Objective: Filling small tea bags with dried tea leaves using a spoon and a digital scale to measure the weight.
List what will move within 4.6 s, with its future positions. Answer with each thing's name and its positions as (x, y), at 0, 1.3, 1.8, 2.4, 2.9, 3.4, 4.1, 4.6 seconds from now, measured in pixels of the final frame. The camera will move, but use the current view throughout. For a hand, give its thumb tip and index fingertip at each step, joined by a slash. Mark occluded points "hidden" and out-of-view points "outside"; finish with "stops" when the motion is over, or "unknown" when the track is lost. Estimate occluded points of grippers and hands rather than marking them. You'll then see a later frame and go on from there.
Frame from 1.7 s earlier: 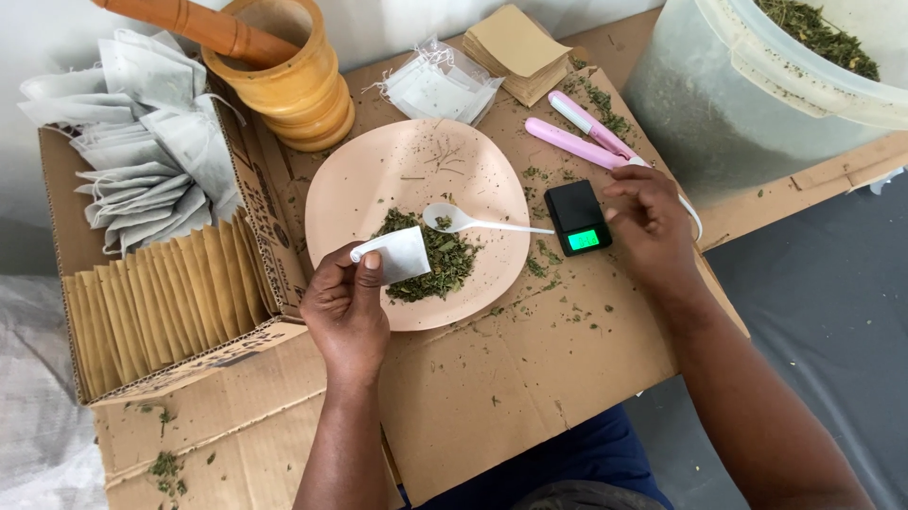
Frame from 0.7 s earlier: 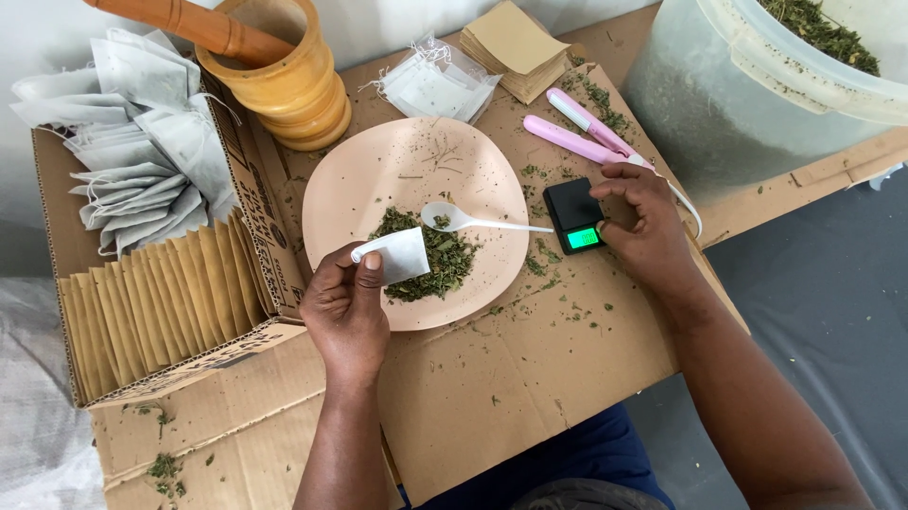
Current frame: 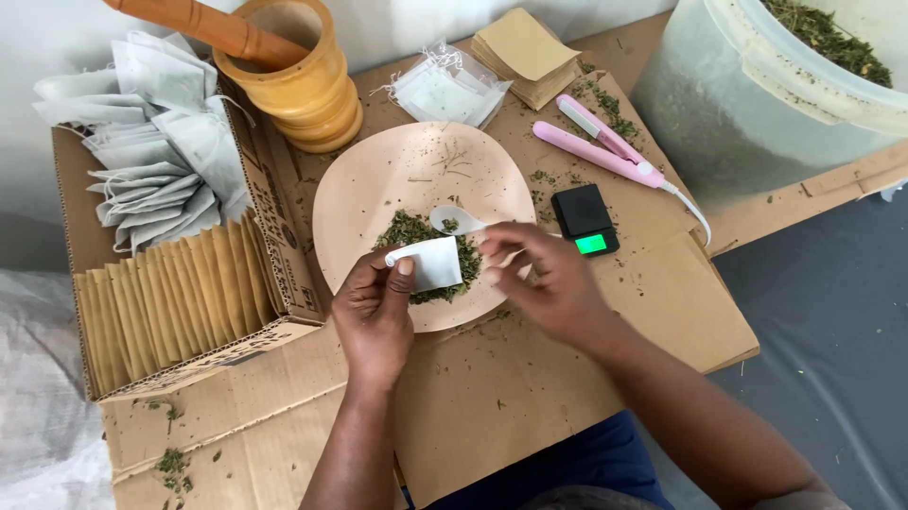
white tea bag: (427, 264) (587, 198) stops
left hand: (402, 262)/(403, 252) (420, 268)/(387, 221) (418, 267)/(387, 222) (416, 266)/(388, 226) (417, 266)/(392, 226) stops
right hand: (487, 275)/(485, 235) (607, 209)/(618, 162) (643, 189)/(645, 169) (653, 184)/(651, 170) stops

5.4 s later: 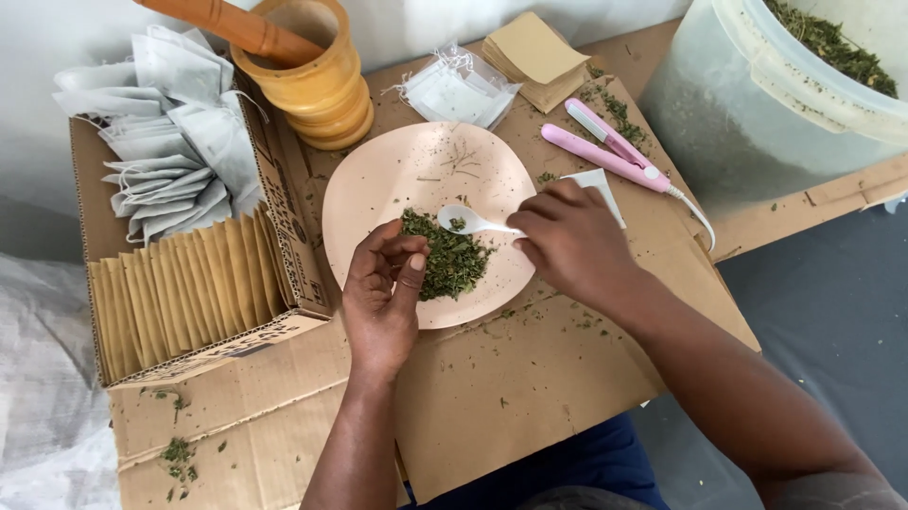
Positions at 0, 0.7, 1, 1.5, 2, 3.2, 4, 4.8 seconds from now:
white tea bag: (596, 195) (596, 195) (596, 195) (590, 209) (491, 205) (384, 250) (398, 264) (399, 240)
white plastic spoon: (488, 225) (472, 207) (474, 230) (474, 230) (474, 230) (477, 222) (456, 204) (471, 204)
left hand: (417, 258)/(397, 222) (415, 258)/(393, 222) (415, 258)/(393, 222) (416, 260)/(396, 224) (417, 260)/(400, 226) (389, 249)/(396, 248) (399, 256)/(406, 261) (409, 260)/(374, 214)
right hand: (519, 241)/(512, 225) (501, 218)/(488, 207) (527, 200)/(511, 185) (588, 176)/(581, 172) (527, 178)/(518, 170) (501, 232)/(491, 220) (482, 176)/(467, 182) (500, 197)/(475, 193)

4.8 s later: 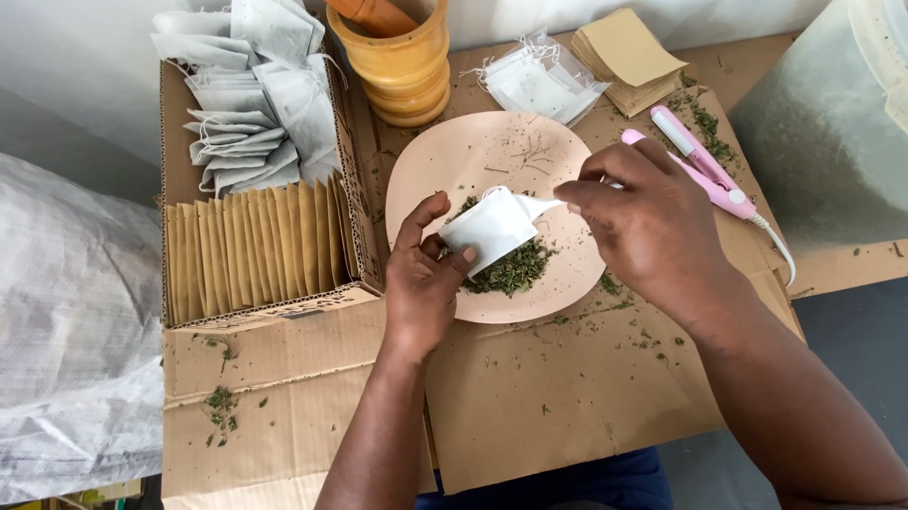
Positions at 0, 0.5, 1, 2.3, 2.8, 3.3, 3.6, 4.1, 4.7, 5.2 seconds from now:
white tea bag: (490, 231) (497, 233) (494, 230) (492, 230) (490, 229) (474, 219) (449, 212) (461, 224) (488, 237) (487, 243)
white plastic spoon: (552, 203) (545, 217) (553, 213) (564, 205) (569, 201) (582, 188) (565, 207) (539, 218) stops
left hand: (473, 251)/(443, 199) (477, 253)/(451, 204) (474, 251)/(457, 209) (470, 251)/(456, 212) (467, 249)/(453, 212) (456, 247)/(428, 204) (444, 238)/(422, 202) (471, 248)/(458, 218) (489, 252)/(487, 227) (476, 243)/(485, 235)
right hand: (582, 200)/(558, 192) (572, 210)/(546, 206) (576, 213)/(554, 201) (590, 206)/(573, 192) (595, 203)/(582, 185) (616, 189)/(607, 173) (590, 213)/(581, 202) (533, 239)/(522, 206) (518, 235)/(513, 230) (513, 243)/(509, 238)

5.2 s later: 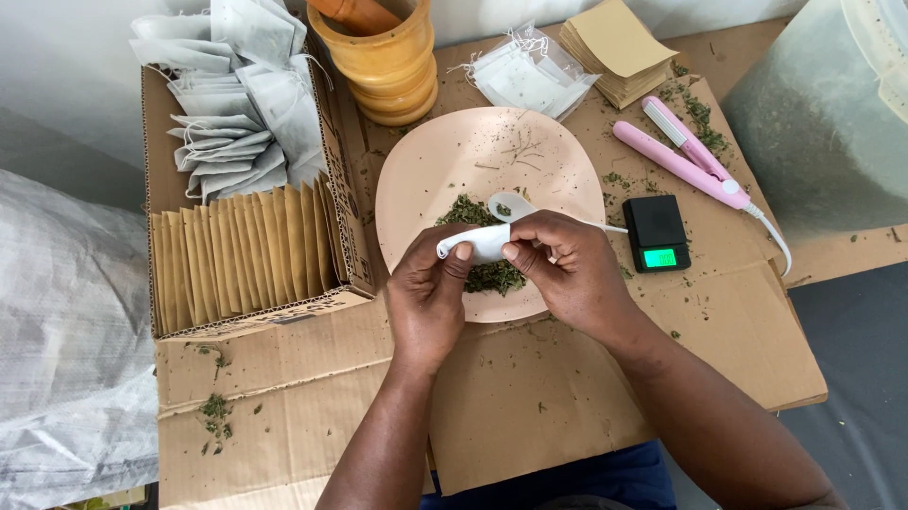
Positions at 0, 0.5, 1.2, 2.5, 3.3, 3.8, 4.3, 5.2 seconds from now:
white tea bag: (475, 244) (479, 244) (503, 247) (487, 242) (490, 243) (490, 242) (508, 252) (509, 253)
left hand: (465, 243)/(475, 235) (480, 259)/(464, 224) (496, 265)/(490, 242) (479, 254)/(476, 242) (485, 256)/(479, 245) (482, 257)/(477, 245) (503, 264)/(502, 251) (502, 265)/(501, 255)
right hand: (503, 242)/(499, 237) (506, 243)/(505, 242) (529, 246)/(524, 239) (699, 235)/(660, 220) (773, 245)/(690, 250) (742, 237)/(684, 253) (687, 244)/(672, 228) (721, 251)/(707, 235)

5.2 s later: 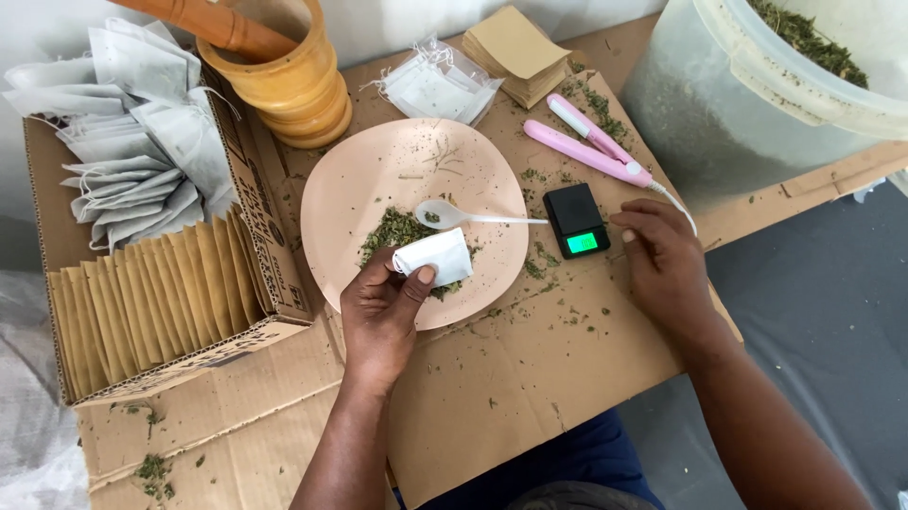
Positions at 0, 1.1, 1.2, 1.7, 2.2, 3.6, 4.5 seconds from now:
white tea bag: (434, 258) (433, 256) (433, 256) (432, 256) (431, 257) (443, 261) (596, 190)
left hand: (429, 271)/(427, 261) (429, 270)/(426, 258) (429, 267)/(426, 255) (428, 269)/(425, 255) (427, 268)/(424, 256) (441, 273)/(438, 266) (447, 279)/(440, 247)
right hand: (631, 228)/(616, 215) (604, 225)/(581, 210) (605, 225)/(580, 209) (605, 229)/(581, 210) (653, 234)/(602, 230) (525, 284)/(524, 246) (606, 212)/(612, 180)

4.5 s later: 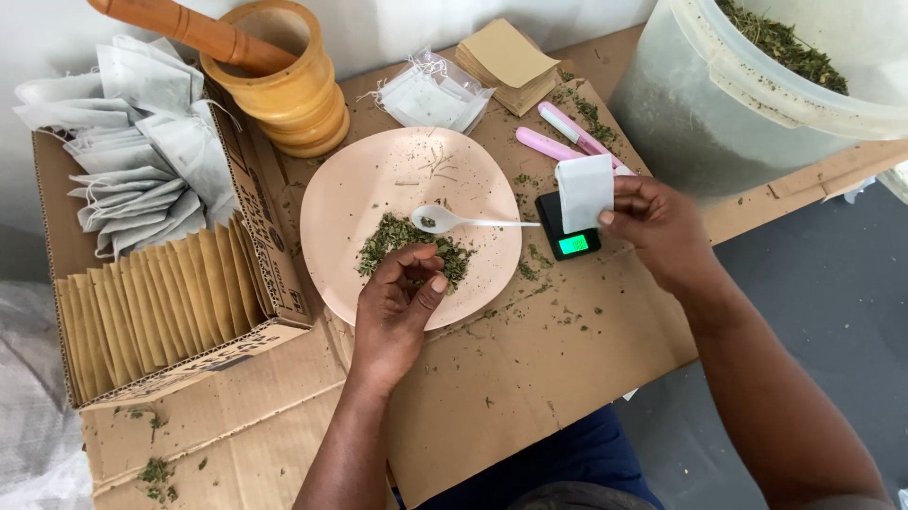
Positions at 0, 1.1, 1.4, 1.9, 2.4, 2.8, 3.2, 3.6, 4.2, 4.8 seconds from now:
white tea bag: (585, 193) (570, 202) stops
left hand: (441, 280)/(434, 250) (432, 279)/(427, 251) (425, 273)/(420, 251) stops
right hand: (595, 214)/(600, 183) (613, 198)/(609, 187) (635, 193)/(624, 188) (641, 190)/(629, 188) (640, 190)/(629, 189) (642, 191)/(629, 191) (642, 191)/(629, 191) (642, 191)/(629, 191) (641, 191)/(627, 192) (597, 196)/(594, 182)

